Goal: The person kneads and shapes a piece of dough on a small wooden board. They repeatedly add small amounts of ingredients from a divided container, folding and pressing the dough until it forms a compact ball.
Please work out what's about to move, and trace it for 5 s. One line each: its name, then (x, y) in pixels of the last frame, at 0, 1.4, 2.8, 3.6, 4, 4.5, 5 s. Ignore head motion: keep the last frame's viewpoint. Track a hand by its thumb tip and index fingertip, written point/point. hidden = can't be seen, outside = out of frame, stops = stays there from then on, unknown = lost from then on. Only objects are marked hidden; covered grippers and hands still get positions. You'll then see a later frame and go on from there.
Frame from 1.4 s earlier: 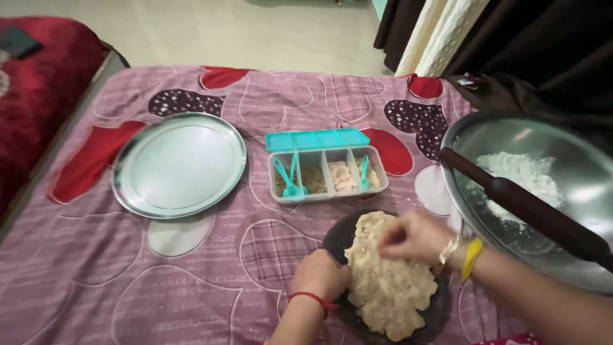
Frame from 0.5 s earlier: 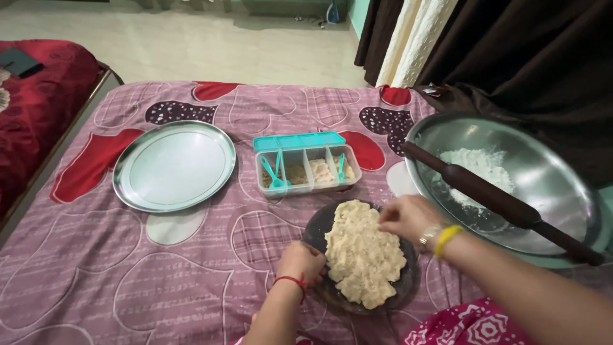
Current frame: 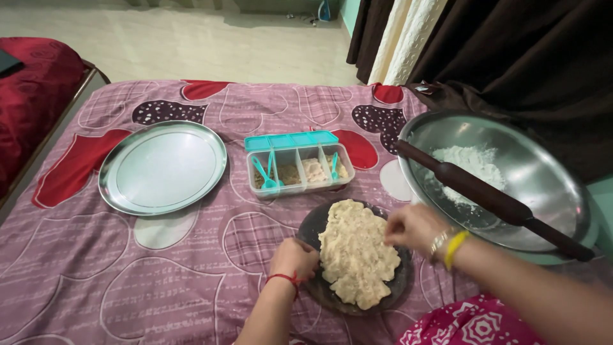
left hand: (314, 255)/(318, 259) (331, 210)/(329, 209) (340, 248)/(344, 246) (337, 255)/(343, 246) (336, 233)/(341, 232) (341, 254)/(341, 250) (342, 249)/(339, 235)
right hand: (384, 240)/(386, 232) (354, 215)/(357, 209) (370, 239)/(359, 229) (372, 255)/(360, 238) (363, 234)/(353, 228) (375, 247)/(362, 236) (370, 248)/(355, 226)

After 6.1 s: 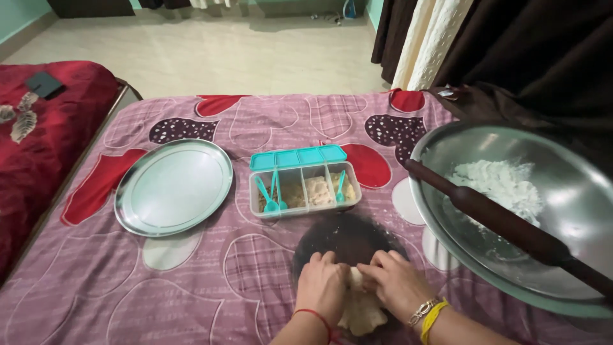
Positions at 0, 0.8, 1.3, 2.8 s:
piece of pale dough: (360, 302) (357, 295) (354, 290) (347, 253)
left hand: (339, 282)/(348, 278) (336, 273)/(340, 267) (333, 282)/(340, 277) (332, 236)/(331, 234)
right hand: (377, 285)/(359, 265) (364, 266)/(363, 260) (369, 283)/(353, 263) (354, 240)/(346, 233)

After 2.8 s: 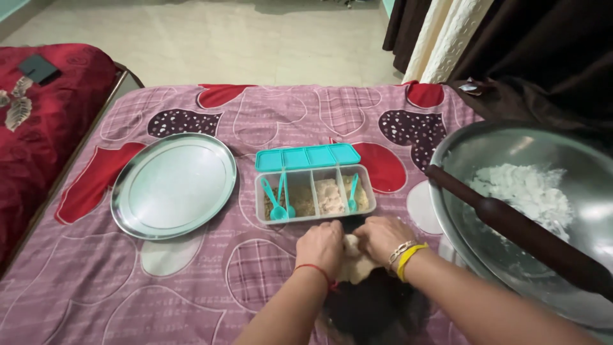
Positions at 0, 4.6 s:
divided plastic container with teal hinged lid: (313, 189) (322, 167)
right hand: (363, 245)/(354, 236) (335, 151)/(321, 135)

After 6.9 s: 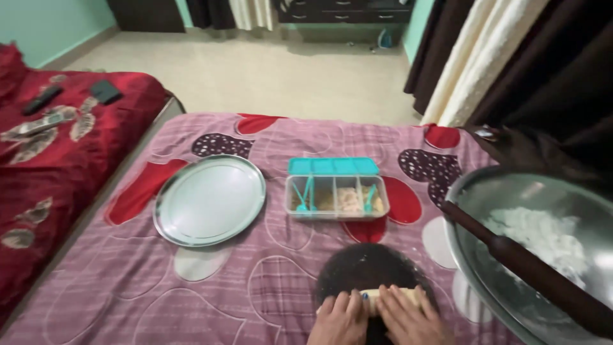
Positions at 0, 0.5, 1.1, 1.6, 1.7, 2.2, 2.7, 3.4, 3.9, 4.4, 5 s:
piece of pale dough: (372, 302) (372, 281) (370, 300) (370, 284) (370, 279) (370, 274) (378, 305) (378, 279) (384, 305) (390, 285) (387, 295)
left hand: (362, 320)/(359, 300) (361, 281)/(361, 280) (362, 314)/(360, 298) (360, 293)/(361, 266) (363, 284)/(362, 261) (363, 274)/(360, 271) (358, 313)/(370, 296) (366, 281)/(371, 274) (380, 332)/(381, 299) (384, 289)/(380, 282) (387, 334)/(382, 287)
right hand: (388, 327)/(382, 297) (379, 281)/(367, 268) (385, 324)/(375, 299) (377, 290)/(371, 267) (377, 280)/(373, 262) (374, 272)/(381, 269) (394, 335)/(390, 299) (384, 282)/(384, 269) (402, 343)/(396, 306) (400, 288)/(388, 270) outside/(395, 295)

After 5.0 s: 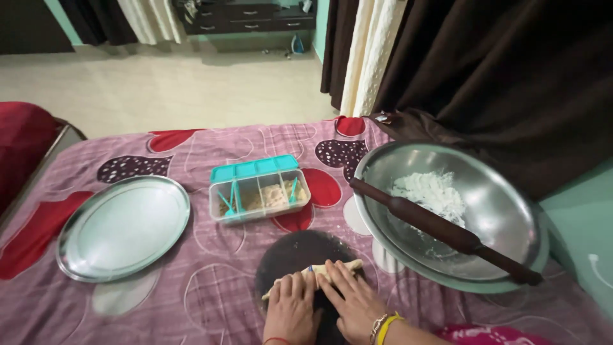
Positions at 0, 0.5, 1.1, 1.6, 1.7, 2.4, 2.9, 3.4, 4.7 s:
piece of pale dough: (315, 275) (327, 288) (315, 279) (306, 272) (309, 275) (310, 286) (314, 299) (319, 312) (324, 321)
left hand: (320, 311)/(309, 270) (317, 320)/(310, 284) (316, 288)/(315, 284) (302, 291)/(303, 266) (309, 307)/(305, 271) (312, 282)/(307, 252) (311, 264)/(306, 246) (314, 313)/(309, 286) (303, 337)/(306, 316)
right hand: (341, 318)/(321, 273) (347, 294)/(350, 264) (343, 296)/(350, 302) (315, 299)/(313, 264) (318, 311)/(317, 271) (317, 296)/(317, 250) (316, 265)/(315, 239) (321, 329)/(321, 288) (355, 325)/(338, 305)

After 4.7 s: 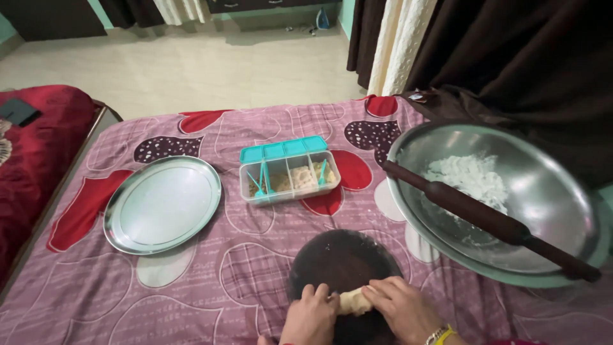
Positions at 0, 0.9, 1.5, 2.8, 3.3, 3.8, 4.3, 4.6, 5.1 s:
piece of pale dough: (351, 303) (348, 284) (346, 273) (343, 255) (346, 264) (339, 252) (345, 261) (344, 268) (337, 241)
left hand: (329, 317)/(332, 297) (341, 292)/(339, 268) (338, 288)/(339, 265) (306, 259)/(313, 247) (319, 265)/(324, 246) (328, 267)/(328, 242) (329, 279)/(333, 252) (339, 282)/(336, 261) (330, 251)/(329, 245)
right hand: (381, 308)/(365, 288) (357, 293)/(352, 267) (366, 287)/(354, 262) (380, 259)/(371, 242) (379, 266)/(366, 249) (353, 256)/(346, 242) (367, 272)/(355, 254) (361, 286)/(355, 263) (347, 244)/(340, 233)

